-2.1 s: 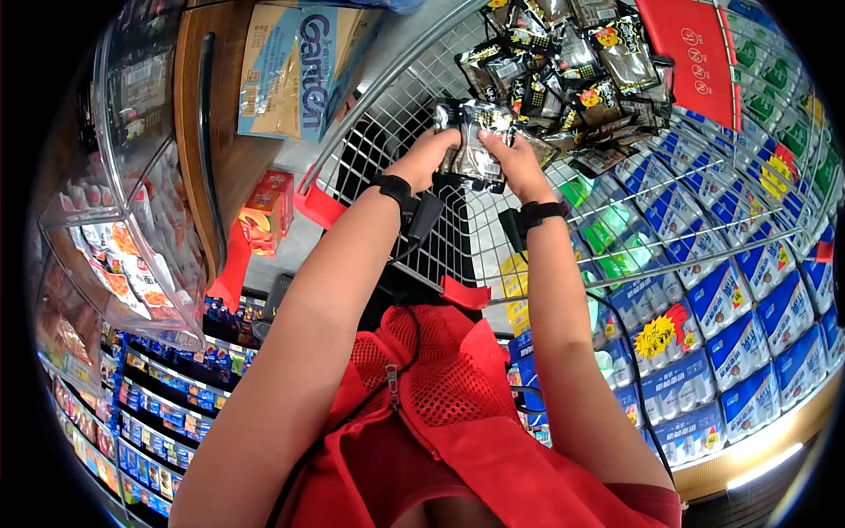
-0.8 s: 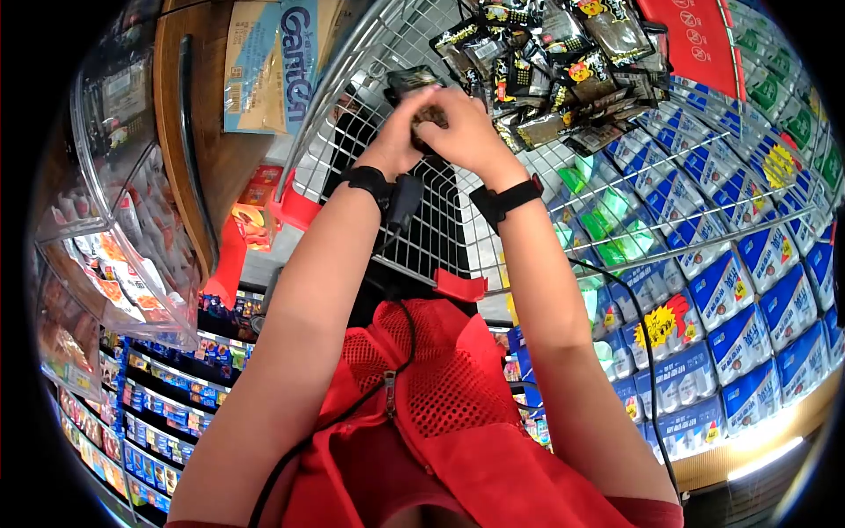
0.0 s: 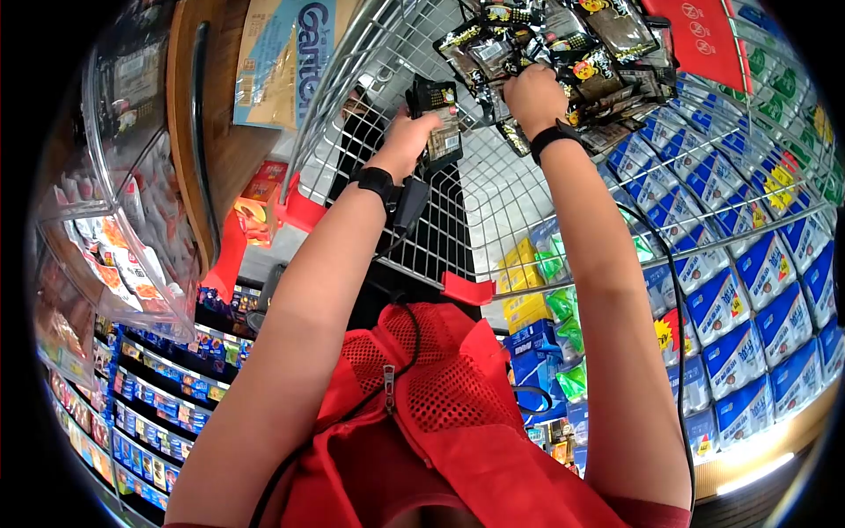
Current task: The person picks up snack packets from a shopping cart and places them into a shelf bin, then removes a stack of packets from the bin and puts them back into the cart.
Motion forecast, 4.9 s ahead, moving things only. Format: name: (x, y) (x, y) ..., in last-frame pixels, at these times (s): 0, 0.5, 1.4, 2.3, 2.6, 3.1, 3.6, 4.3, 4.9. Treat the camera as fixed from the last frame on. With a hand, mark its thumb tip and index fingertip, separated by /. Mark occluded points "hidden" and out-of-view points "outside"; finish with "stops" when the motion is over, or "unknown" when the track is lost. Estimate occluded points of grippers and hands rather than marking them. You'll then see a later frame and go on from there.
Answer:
stack of black snack packets: (437, 121) (438, 113) (477, 109) (433, 107) (436, 98) (439, 114) (436, 111) (448, 120) (373, 188)
left hand: (439, 116)/(433, 102) (444, 111)/(433, 90) (483, 144)/(489, 102) (419, 96)/(422, 95) (424, 94)/(429, 87) (427, 79)/(446, 84) (411, 60)/(457, 76) (424, 69)/(461, 79) (370, 170)/(385, 146)
right hand: (511, 75)/(536, 75) (522, 74)/(533, 79) (518, 83)/(517, 126) (494, 94)/(503, 49) (507, 61)/(510, 62) (528, 99)/(491, 94) (465, 140)/(458, 124) (437, 73)/(468, 58) (442, 37)/(451, 32)

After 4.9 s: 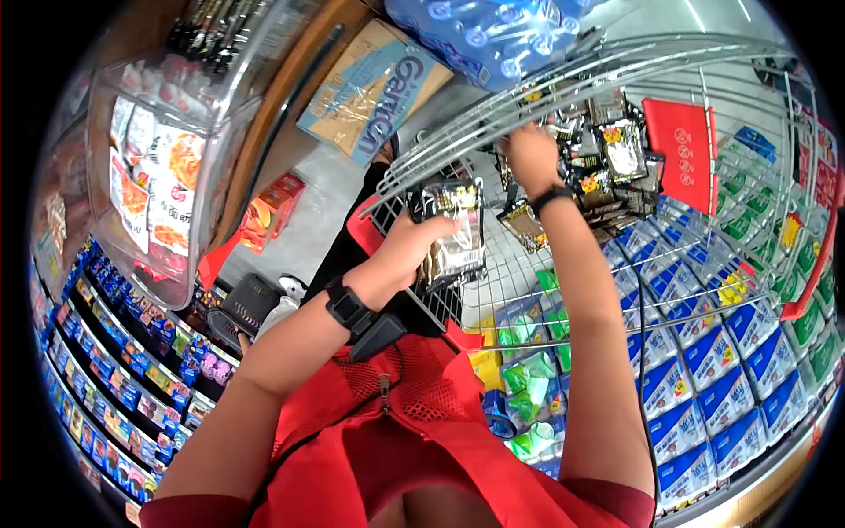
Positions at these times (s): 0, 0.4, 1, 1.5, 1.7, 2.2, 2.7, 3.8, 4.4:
stack of black snack packets: (450, 232) (384, 250) outside hidden (139, 25) (237, 62) (242, 55) (219, 33) (244, 42)
left hand: (456, 219)/(465, 206) (367, 292)/(373, 201) unknown
right hand: (507, 135)/(513, 133) (367, 310)/(448, 179) unknown

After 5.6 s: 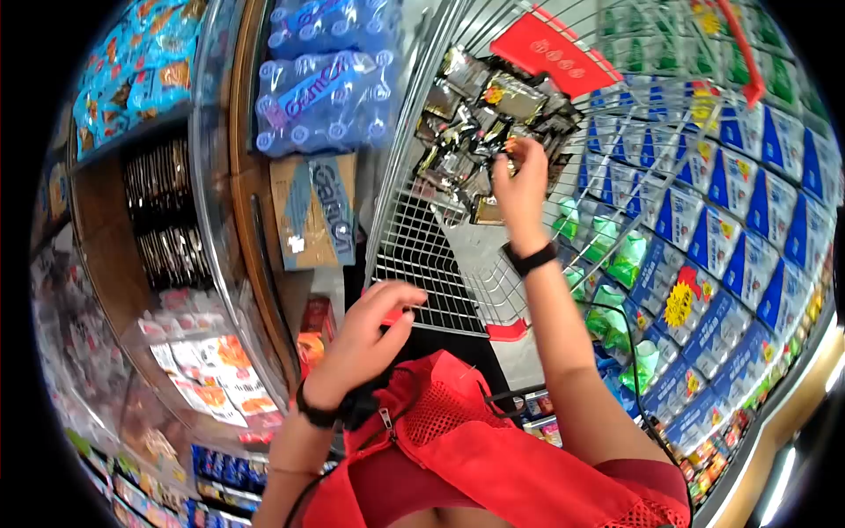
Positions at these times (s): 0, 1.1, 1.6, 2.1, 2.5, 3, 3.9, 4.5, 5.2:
stack of black snack packets: hidden (450, 228) (426, 213) (429, 224) (424, 225) (422, 228) (422, 222) (459, 232) (432, 236)
left hand: (408, 314)/(419, 296) (422, 201)/(426, 198) (406, 197)/(417, 180) (427, 220)/(430, 195) (426, 223)/(428, 198) (415, 213)/(405, 191) (430, 225)/(404, 183) (465, 253)/(442, 192) (410, 208)/(415, 191)
right hand: (501, 157)/(514, 143) (490, 127)/(504, 119) (497, 106)/(491, 104) (438, 247)/(442, 264) (439, 136)/(452, 97) (484, 101)/(489, 101) (433, 88)/(450, 74) (456, 224)/(441, 227) (449, 163)/(441, 135)

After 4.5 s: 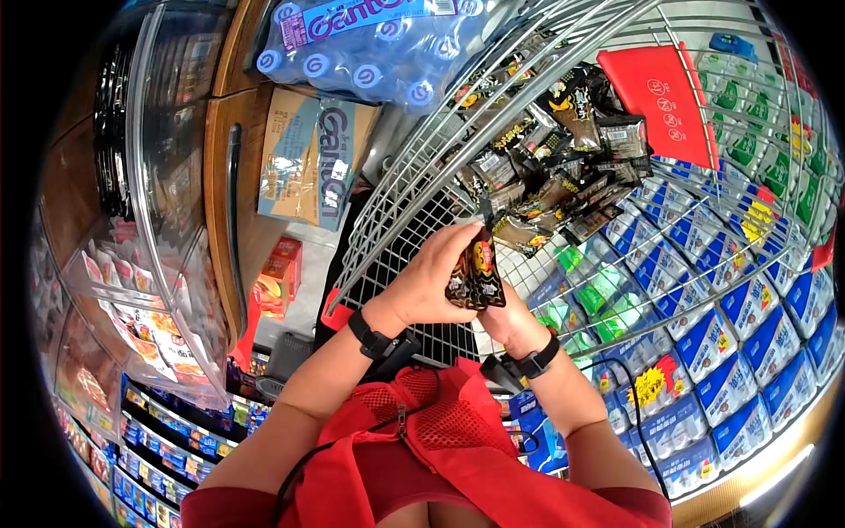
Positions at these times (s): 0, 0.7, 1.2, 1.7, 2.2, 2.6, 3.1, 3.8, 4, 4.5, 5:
stack of black snack packets: (475, 269) (441, 264) (446, 274) (446, 261) (486, 279) (470, 284) (447, 313) outside hidden outside outside
left hand: (473, 299)/(477, 220) (427, 221)/(440, 195) (456, 242)/(456, 190) (443, 220)/(434, 175) (487, 304)/(513, 236) (485, 301)/(511, 232) (450, 282)/(465, 218) outside unknown
right hand: (475, 255)/(455, 248) (502, 183)/(508, 143) (490, 223)/(481, 199) (562, 130)/(558, 133) (488, 240)/(460, 238) (485, 250)/(482, 236) (570, 233)/(572, 221) outside unknown

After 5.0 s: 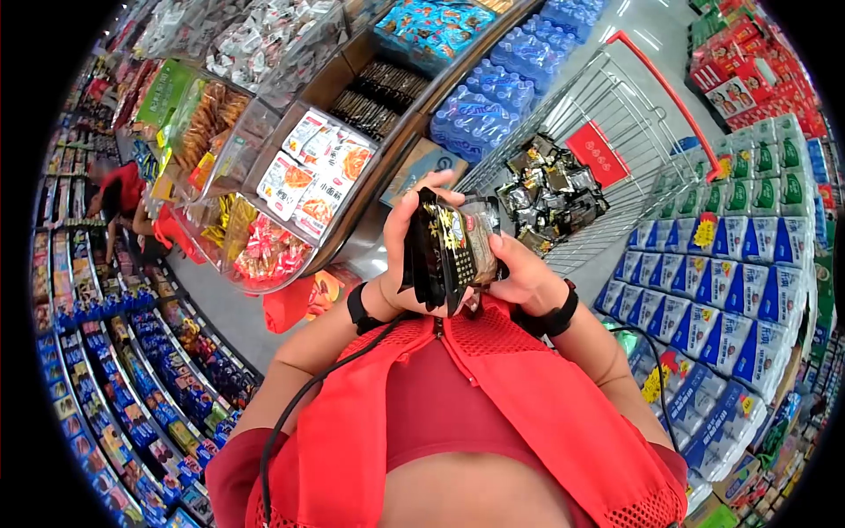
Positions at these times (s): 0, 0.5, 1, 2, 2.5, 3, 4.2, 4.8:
stack of black snack packets: (452, 247) (456, 285) (448, 296) (407, 277) (364, 206) (336, 158) (349, 148) (354, 76)
left hand: (472, 295)/(414, 188) (443, 335)/(417, 215) (426, 300)/(401, 234) (395, 291)/(357, 227) (346, 214)/(337, 179) (326, 181)/(320, 146) (335, 160)/(360, 152) (357, 84)/(343, 69)
right hand: (494, 229)/(449, 215) (477, 293)/(489, 225) (467, 319)/(469, 258) (429, 264)/(410, 228) (370, 182)/(396, 167) (340, 152)/(384, 106) (344, 143)/(358, 130) (429, 88)/(436, 96)

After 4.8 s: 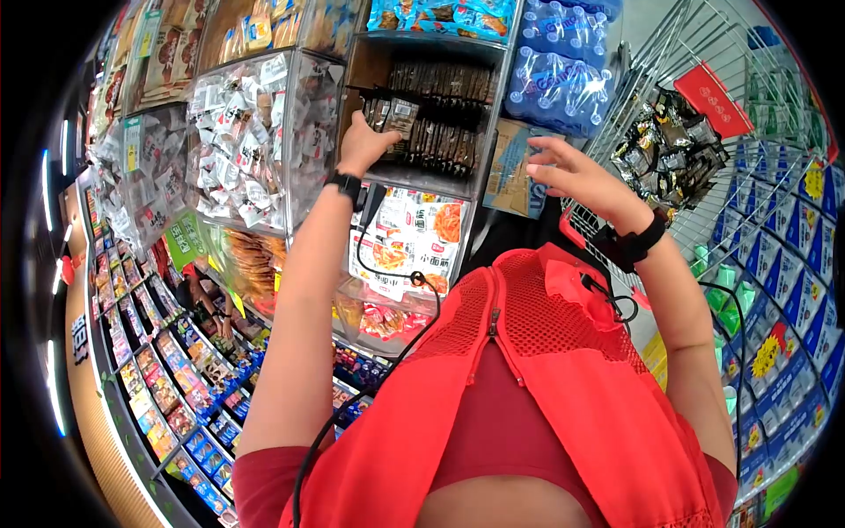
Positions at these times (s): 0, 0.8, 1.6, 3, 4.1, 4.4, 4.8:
stack of black snack packets: (388, 119) (394, 132) (395, 140) (381, 133) (390, 133) (399, 131) (412, 127)
left hand: (399, 132)/(366, 113) (402, 147)/(363, 127) (397, 125)/(390, 104) (373, 148)/(361, 127) (396, 155)/(387, 151) (393, 136)/(385, 138) (406, 125)/(401, 125)
right hand: (530, 164)/(533, 142) (589, 190)/(593, 169) (591, 212)/(594, 196) (401, 135)/(411, 141) (454, 175)/(453, 163) (609, 135)/(604, 124) (692, 183)/(694, 183)

